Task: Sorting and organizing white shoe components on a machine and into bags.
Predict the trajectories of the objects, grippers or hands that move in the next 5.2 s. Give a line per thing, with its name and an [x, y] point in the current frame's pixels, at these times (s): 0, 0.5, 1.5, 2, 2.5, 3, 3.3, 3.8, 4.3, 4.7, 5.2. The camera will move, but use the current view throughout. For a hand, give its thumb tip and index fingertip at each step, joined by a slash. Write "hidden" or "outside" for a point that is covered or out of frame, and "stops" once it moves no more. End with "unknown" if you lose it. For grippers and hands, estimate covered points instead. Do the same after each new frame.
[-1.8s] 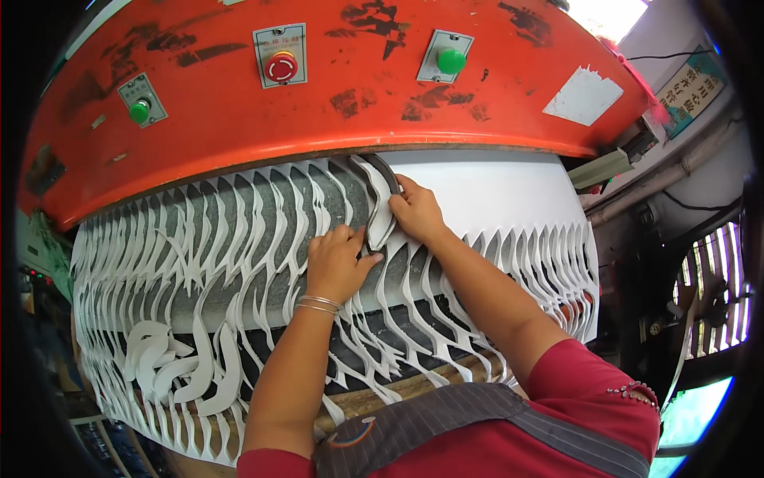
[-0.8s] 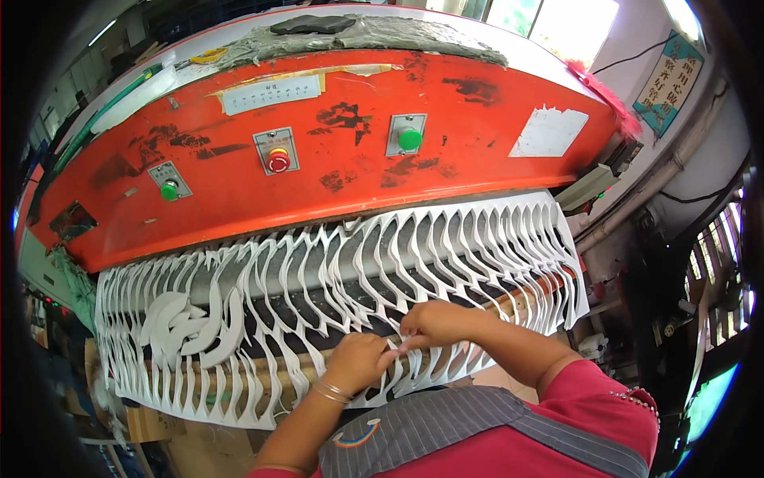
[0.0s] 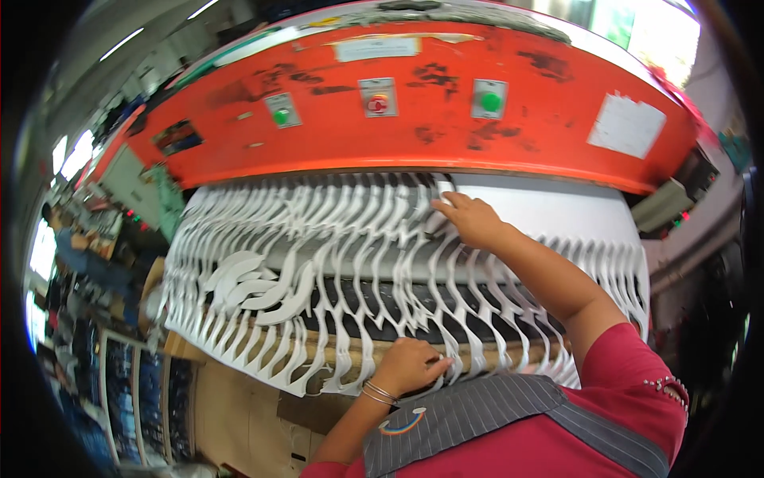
curved metal cutting die: [443, 201] [469, 275] [485, 313] [477, 218] [472, 190] [467, 192] [470, 195] [460, 196] [460, 196] [460, 196] [467, 203]
stack of curved white cut pieces: hidden hidden [429, 278] [302, 281] stops
left hand: [451, 361]/[433, 361] [476, 303]/[440, 241] [462, 305]/[443, 278] [405, 245]/[387, 210] [466, 243]/[454, 221] [466, 240]/[456, 220] [467, 240]/[455, 220] [284, 127]/[289, 138] [441, 328]/[435, 332] [453, 342]/[438, 347] [451, 299]/[440, 294]
right hand: [463, 230]/[444, 208] [494, 290]/[473, 267] [476, 283]/[473, 275] [481, 237]/[479, 224] [482, 220]/[484, 206] [479, 225]/[481, 204] [479, 224]/[481, 203] [489, 132]/[504, 130] [462, 344]/[468, 327] [455, 367]/[465, 333] [476, 203]/[482, 201]

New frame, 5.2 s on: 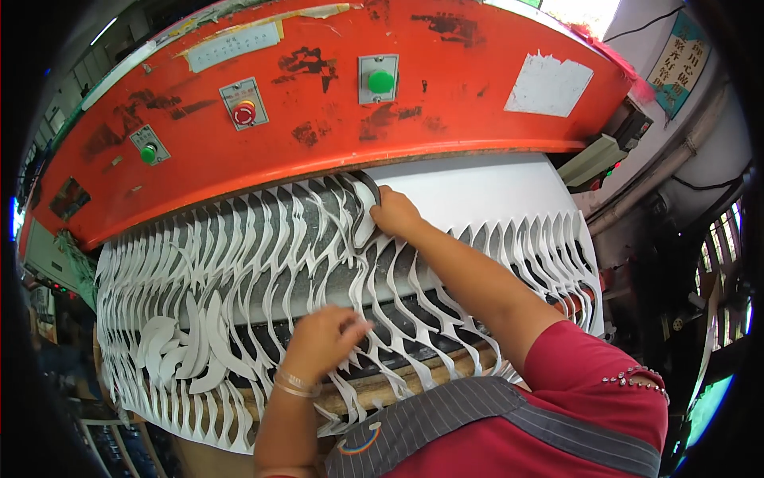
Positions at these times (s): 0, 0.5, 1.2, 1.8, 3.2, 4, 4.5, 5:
curved metal cutting die: [364, 209] [381, 203] [376, 194] [376, 194] [408, 258] [412, 327] [445, 228] [458, 192]
stack of curved white cut pieces: [363, 213] [379, 198] hidden hidden hidden [411, 269] [239, 256] [215, 293]
left hand: [371, 329]/[357, 324] [386, 251]/[368, 232] [263, 190]/[235, 177] [263, 301]/[264, 297] [404, 296]/[373, 243] [443, 352]/[376, 306] [226, 278]/[213, 277] [380, 238]/[361, 216]
right hand: [376, 205]/[383, 200] [397, 199]/[395, 183] [385, 165]/[405, 150] [395, 271]/[409, 264] [421, 296]/[383, 273] [422, 289]/[399, 276] [446, 205]/[436, 180] [456, 228]/[461, 211]

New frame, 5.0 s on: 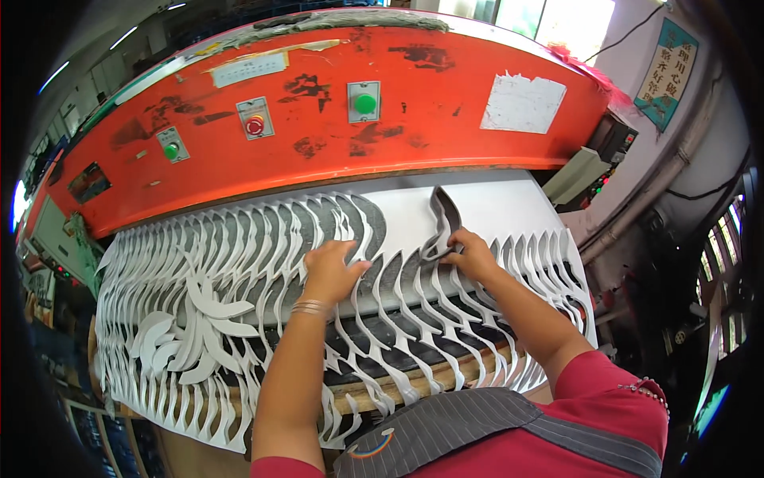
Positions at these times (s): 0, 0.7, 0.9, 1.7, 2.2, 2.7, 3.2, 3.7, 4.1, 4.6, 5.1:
curved metal cutting die: [443, 223] [392, 212] [392, 213] [382, 213] [382, 213] [382, 213] [385, 223] [403, 214] [403, 216] stops
stack of curved white cut pieces: hidden hidden hidden hidden hidden hidden [383, 229] [403, 219] [407, 223] hidden hidden
left hand: [366, 265]/[350, 245] [397, 261]/[383, 242] [397, 262]/[383, 243] [200, 188]/[171, 193] [333, 326]/[330, 331] [388, 371]/[384, 377] [372, 299]/[361, 285] [408, 264]/[394, 247] [410, 263]/[395, 245] [190, 189]/[162, 191] [316, 327]/[315, 328]
right hand: [444, 259]/[449, 242] [408, 242]/[408, 223] [408, 243]/[408, 223] [386, 168]/[403, 155] [425, 311]/[436, 305] [435, 358]/[441, 350] [397, 225]/[400, 221] [416, 217]/[413, 202] [419, 216]/[415, 202] [372, 155]/[393, 146] [416, 299]/[431, 298]

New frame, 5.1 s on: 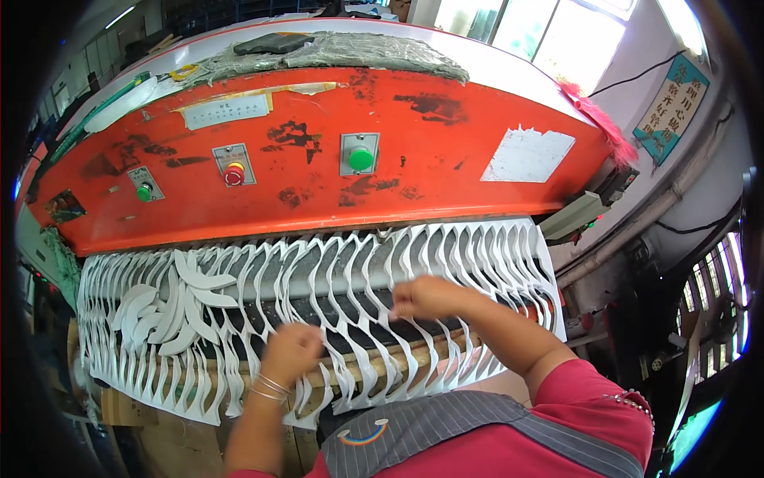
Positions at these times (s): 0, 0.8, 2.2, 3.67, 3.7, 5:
curved metal cutting die: [384, 234] [384, 234] [439, 339] [408, 221] [408, 221] [399, 220]
stack of curved white cut pieces: hidden hidden [404, 322] [224, 308] [224, 308] hidden
left hand: [312, 334]/[310, 331] [359, 376]/[352, 379] [424, 351]/[397, 315] [403, 250]/[390, 232] [403, 249]/[390, 232] [143, 208]/[121, 210]
right hand: [391, 315]/[403, 308] [409, 305]/[399, 288] [430, 308]/[414, 294] [414, 227]/[413, 213] [414, 227]/[413, 213] [346, 157]/[365, 146]

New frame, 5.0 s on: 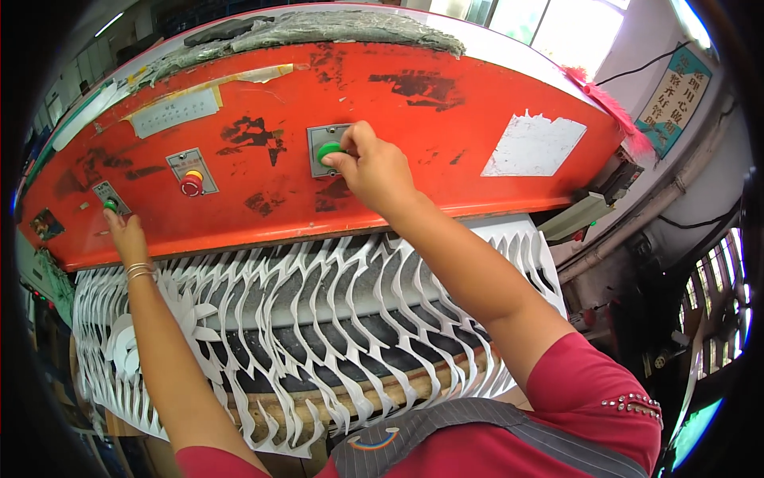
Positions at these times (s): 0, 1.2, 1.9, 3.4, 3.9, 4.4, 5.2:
curved metal cutting die: [393, 240] [396, 244] [403, 232] [395, 302] hidden hidden [406, 242]
left hand: [118, 222]/[96, 225] [365, 374]/[353, 372] [387, 307]/[376, 307] [115, 228]/[98, 233] [194, 330]/[191, 316] [370, 392]/[360, 388] [353, 386]/[327, 371]
right hand: [327, 163]/[350, 149] [401, 270]/[409, 259] [421, 236]/[420, 222] [321, 256]/[346, 208] [359, 352]/[375, 330] [389, 402]/[401, 370] [404, 270]/[398, 261]

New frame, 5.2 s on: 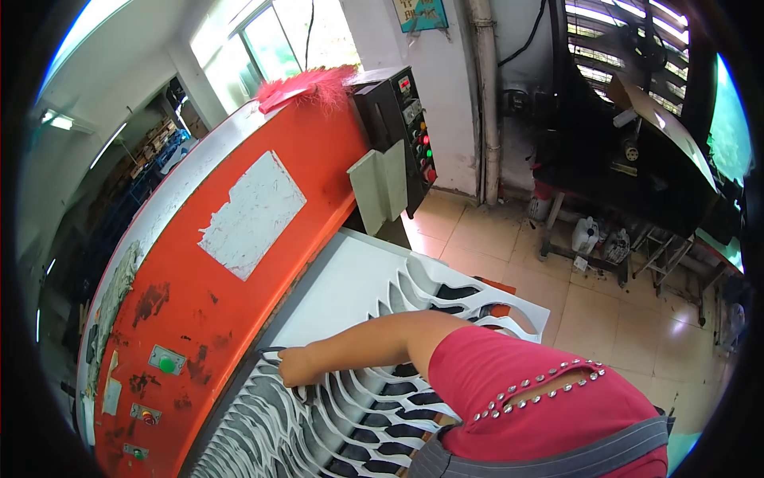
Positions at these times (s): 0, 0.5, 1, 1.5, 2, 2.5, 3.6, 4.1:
curved metal cutting die: [286, 370] [332, 413] [323, 400] [285, 362] [337, 308] [293, 335] [288, 340] [253, 357]
stack of curved white cut pieces: hidden hidden [310, 389] outside outside outside outside hidden
left hand: outside [352, 412]/[315, 408] [336, 411]/[278, 402] outside [255, 424]/[238, 425] [329, 363]/[307, 358] [322, 361]/[309, 359] [189, 446]/[180, 451]
right hand: [310, 386]/[301, 385] [348, 403]/[327, 402] [322, 374]/[300, 383] [292, 355]/[280, 343] [361, 318]/[349, 300] [324, 335]/[310, 325] [319, 341]/[305, 331] [259, 369]/[245, 352]

